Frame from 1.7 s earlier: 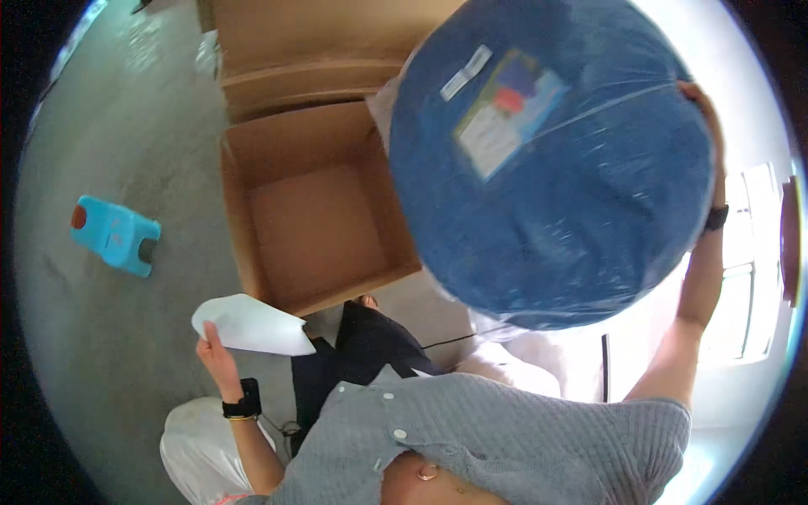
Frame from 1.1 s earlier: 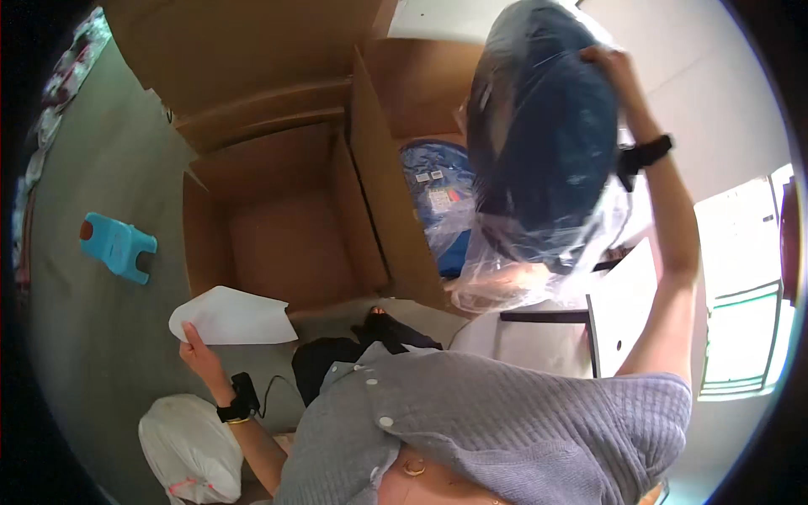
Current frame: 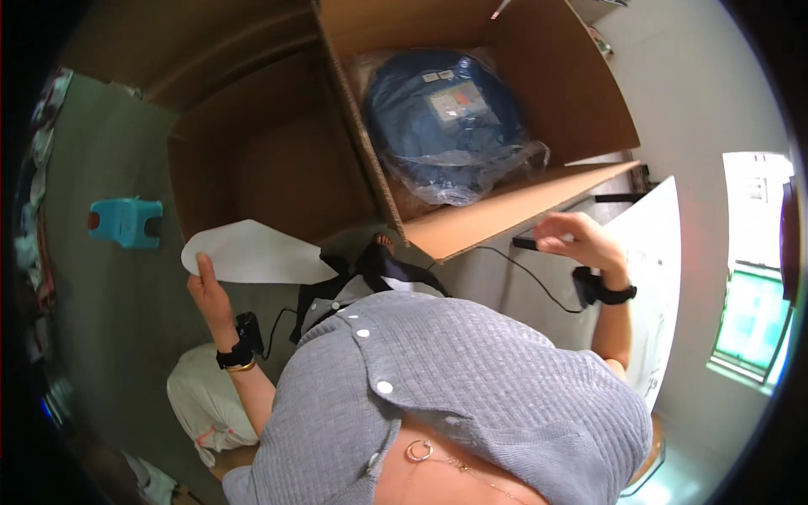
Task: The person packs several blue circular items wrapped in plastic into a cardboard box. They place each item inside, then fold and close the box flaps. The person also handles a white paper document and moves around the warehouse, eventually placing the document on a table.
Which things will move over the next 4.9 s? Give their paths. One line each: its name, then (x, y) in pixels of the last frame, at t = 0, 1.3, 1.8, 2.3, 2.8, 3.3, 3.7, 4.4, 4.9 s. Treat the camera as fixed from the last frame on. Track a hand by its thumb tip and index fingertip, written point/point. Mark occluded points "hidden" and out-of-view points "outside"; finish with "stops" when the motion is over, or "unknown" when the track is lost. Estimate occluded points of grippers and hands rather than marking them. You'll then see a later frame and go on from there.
white paper sheet: (256, 254) (280, 273) (276, 298) (275, 269) (374, 176) (426, 186) (436, 183) (435, 203) (444, 176)
large cardboard box with flaps: (473, 133) (473, 133) (458, 45) (464, 71) (462, 75) (504, 73) (496, 75) (449, 104) (437, 94)
left hand: (197, 253)/(218, 256) (238, 280)/(252, 289) (234, 314)/(254, 331) (225, 268)/(253, 274) (356, 131)/(371, 130) (441, 150)/(435, 166) (461, 145)/(460, 148) (483, 173)/(477, 178) (437, 166)/(447, 164)
right hand: (544, 245)/(542, 230) (401, 76)/(407, 66) outside (393, 95)/(402, 76) (384, 111)/(391, 90) (587, 82)/(610, 70) (562, 108)/(567, 96) unknown

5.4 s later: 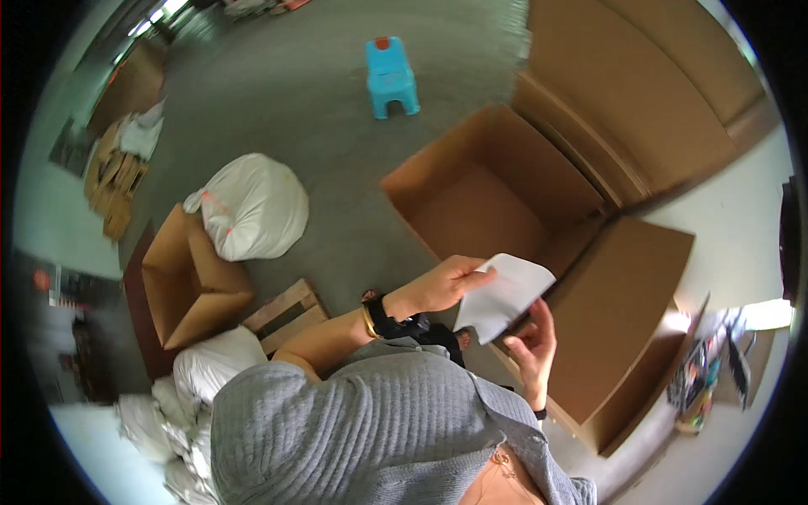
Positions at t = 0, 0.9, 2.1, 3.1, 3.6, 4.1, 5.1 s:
white paper sheet: (502, 295) (324, 129) outside outside outside (652, 33) (676, 90)
left hand: (491, 271)/(501, 277) (254, 154)/(264, 128) outside outside outside (650, 15)/(652, 17) (687, 84)/(694, 89)
right hand: (507, 337)/(533, 305) (363, 98)/(357, 85) (434, 10)/(435, 15) outside outside/(605, 4) (652, 36)/(651, 38) (668, 81)/(666, 84)

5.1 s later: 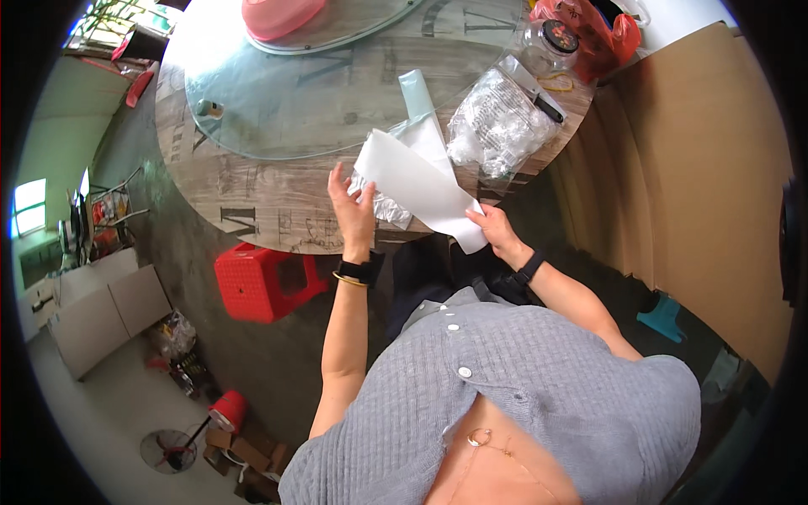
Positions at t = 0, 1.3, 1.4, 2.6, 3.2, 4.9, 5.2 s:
left hand: (374, 185)/(341, 163) (505, 278)/(520, 258) (516, 289)/(532, 273) unknown
right hand: (467, 211)/(461, 211) (452, 392)/(447, 391) (448, 398)/(442, 398) (507, 430)/(506, 428) (622, 451)/(620, 449) (607, 464)/(605, 465) (622, 468)/(621, 469)

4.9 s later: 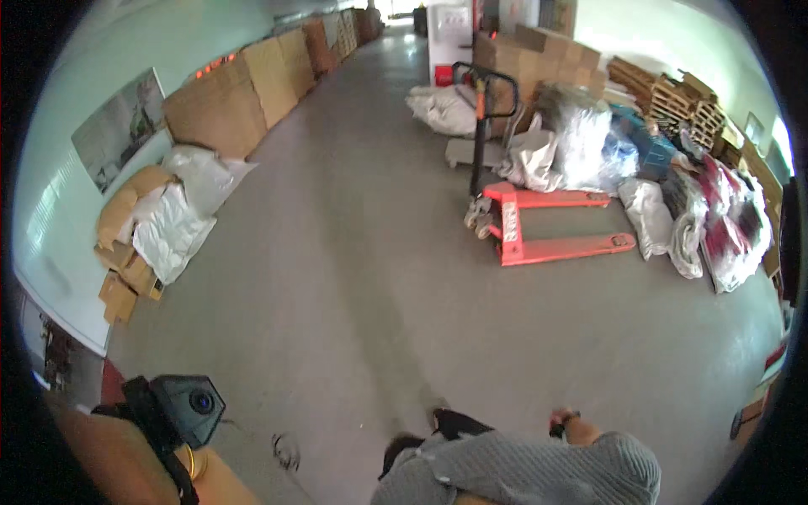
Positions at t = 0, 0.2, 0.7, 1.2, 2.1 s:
right hand: (552, 420)/(557, 419) (491, 305)/(493, 302) (483, 297)/(487, 298) (428, 187)/(431, 187) (355, 151)/(359, 151)

